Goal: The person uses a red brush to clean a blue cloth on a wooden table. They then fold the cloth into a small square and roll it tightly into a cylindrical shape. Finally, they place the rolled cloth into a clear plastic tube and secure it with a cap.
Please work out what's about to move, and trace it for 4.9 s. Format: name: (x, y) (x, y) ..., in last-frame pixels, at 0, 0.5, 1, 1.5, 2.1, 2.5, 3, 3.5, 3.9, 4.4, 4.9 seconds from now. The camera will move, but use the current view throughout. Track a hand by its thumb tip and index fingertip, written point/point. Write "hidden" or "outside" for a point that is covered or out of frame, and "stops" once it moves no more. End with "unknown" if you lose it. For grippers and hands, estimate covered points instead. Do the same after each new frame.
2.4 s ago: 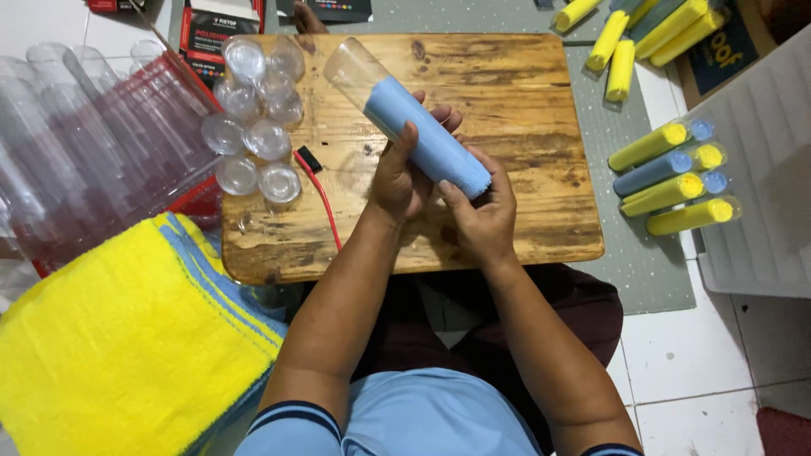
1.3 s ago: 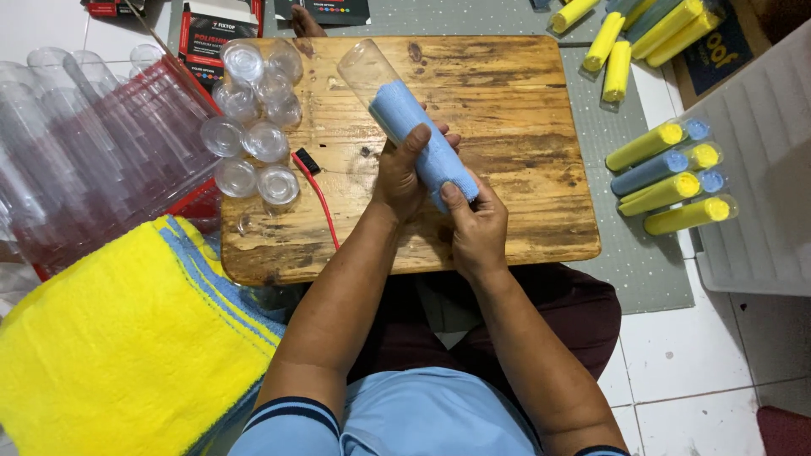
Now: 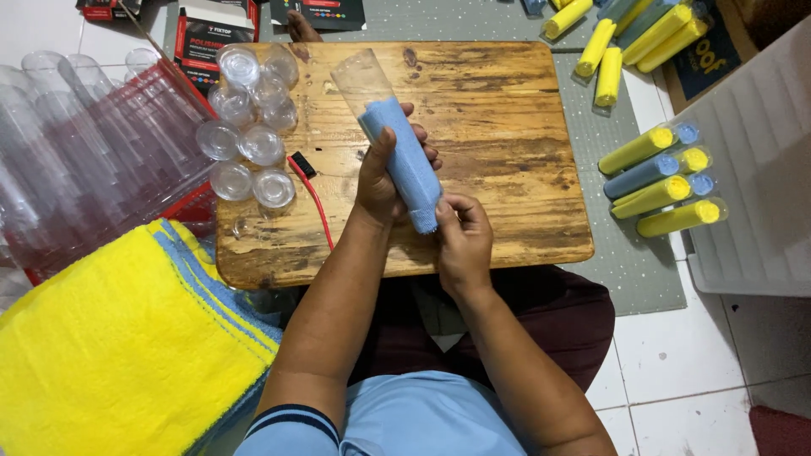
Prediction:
rolled blue cloth: (405, 163) (401, 155) (402, 150) (406, 151) (404, 158) (399, 155) (401, 155) (408, 152) (396, 148) (403, 153) (405, 156)
left hand: (388, 128)/(411, 108) (379, 124)/(404, 109) (385, 127)/(402, 107) (393, 123)/(403, 111) (384, 129)/(398, 108) (376, 126)/(391, 107) (374, 125)/(393, 109) (399, 132)/(410, 112) (369, 122)/(398, 113) (378, 118)/(412, 119) (381, 117)/(414, 122)
right hand: (442, 204)/(444, 201) (423, 215)/(441, 192) (439, 203)/(453, 184) (434, 203)/(458, 180) (442, 198)/(459, 173) (437, 203)/(450, 194) (439, 200)/(444, 192) (437, 195)/(458, 190) (426, 208)/(445, 191) (433, 218)/(441, 194) (419, 224)/(423, 211)

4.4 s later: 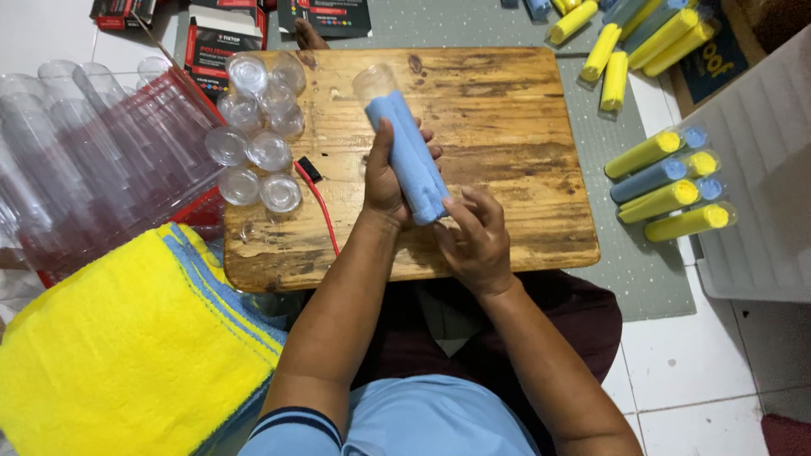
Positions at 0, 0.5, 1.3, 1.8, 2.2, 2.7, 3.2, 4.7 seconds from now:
clear plastic tube: (402, 144) (404, 148) (394, 140) (406, 144) (423, 149) (424, 145) (428, 143) (386, 162)
rolled blue cloth: (408, 157) (409, 161) (403, 152) (410, 154) (426, 160) (424, 142) (428, 143) (386, 162)
left hand: (384, 123)/(417, 124) (387, 122)/(419, 126) (378, 125)/(408, 121) (392, 125)/(422, 127) (415, 128)/(445, 136) (422, 131)/(450, 138) (410, 119)/(446, 129) (280, 238)/(266, 233)
right hand: (438, 222)/(445, 198) (424, 228)/(427, 215) (439, 207)/(450, 201) (437, 218)/(450, 193) (442, 220)/(438, 185) (446, 199)/(439, 170) (458, 180)/(446, 153) (388, 111)/(393, 113)

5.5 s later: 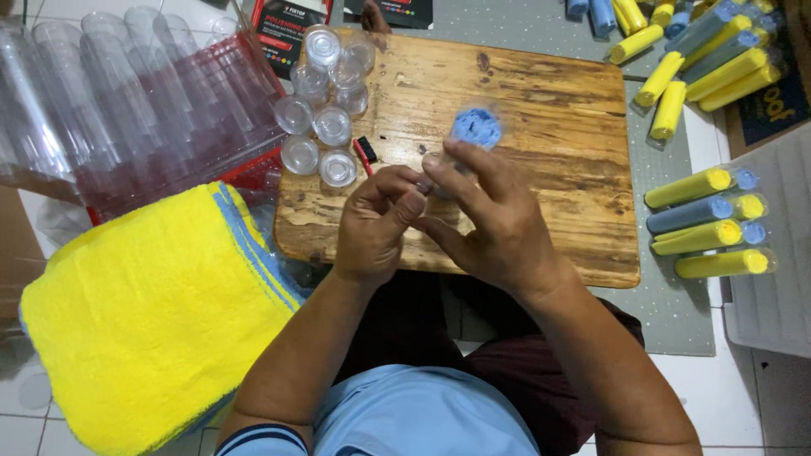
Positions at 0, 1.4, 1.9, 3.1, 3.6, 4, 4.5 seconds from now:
clear plastic tube: (460, 155) (472, 154) (469, 152) (764, 196) (753, 280) (717, 271) (720, 263)
rolled blue cloth: (465, 146) (472, 148) (469, 148) (767, 192) (762, 278) (725, 269) (729, 260)
clear round plastic cap: (423, 186) (479, 125) (482, 126) outside (784, 276) (745, 266) (749, 257)
left hand: (419, 197)/(413, 197) (448, 131)/(459, 96) (440, 125)/(464, 99) (764, 182)/(759, 158) (737, 277)/(745, 260) (702, 275)/(709, 264) (709, 282)/(721, 263)
right hand: (419, 214)/(431, 165) (471, 150)/(470, 106) (468, 153)/(466, 111) (730, 210)/(806, 150) (746, 286)/(782, 262) (709, 278)/(734, 268) (708, 277)/(729, 270)

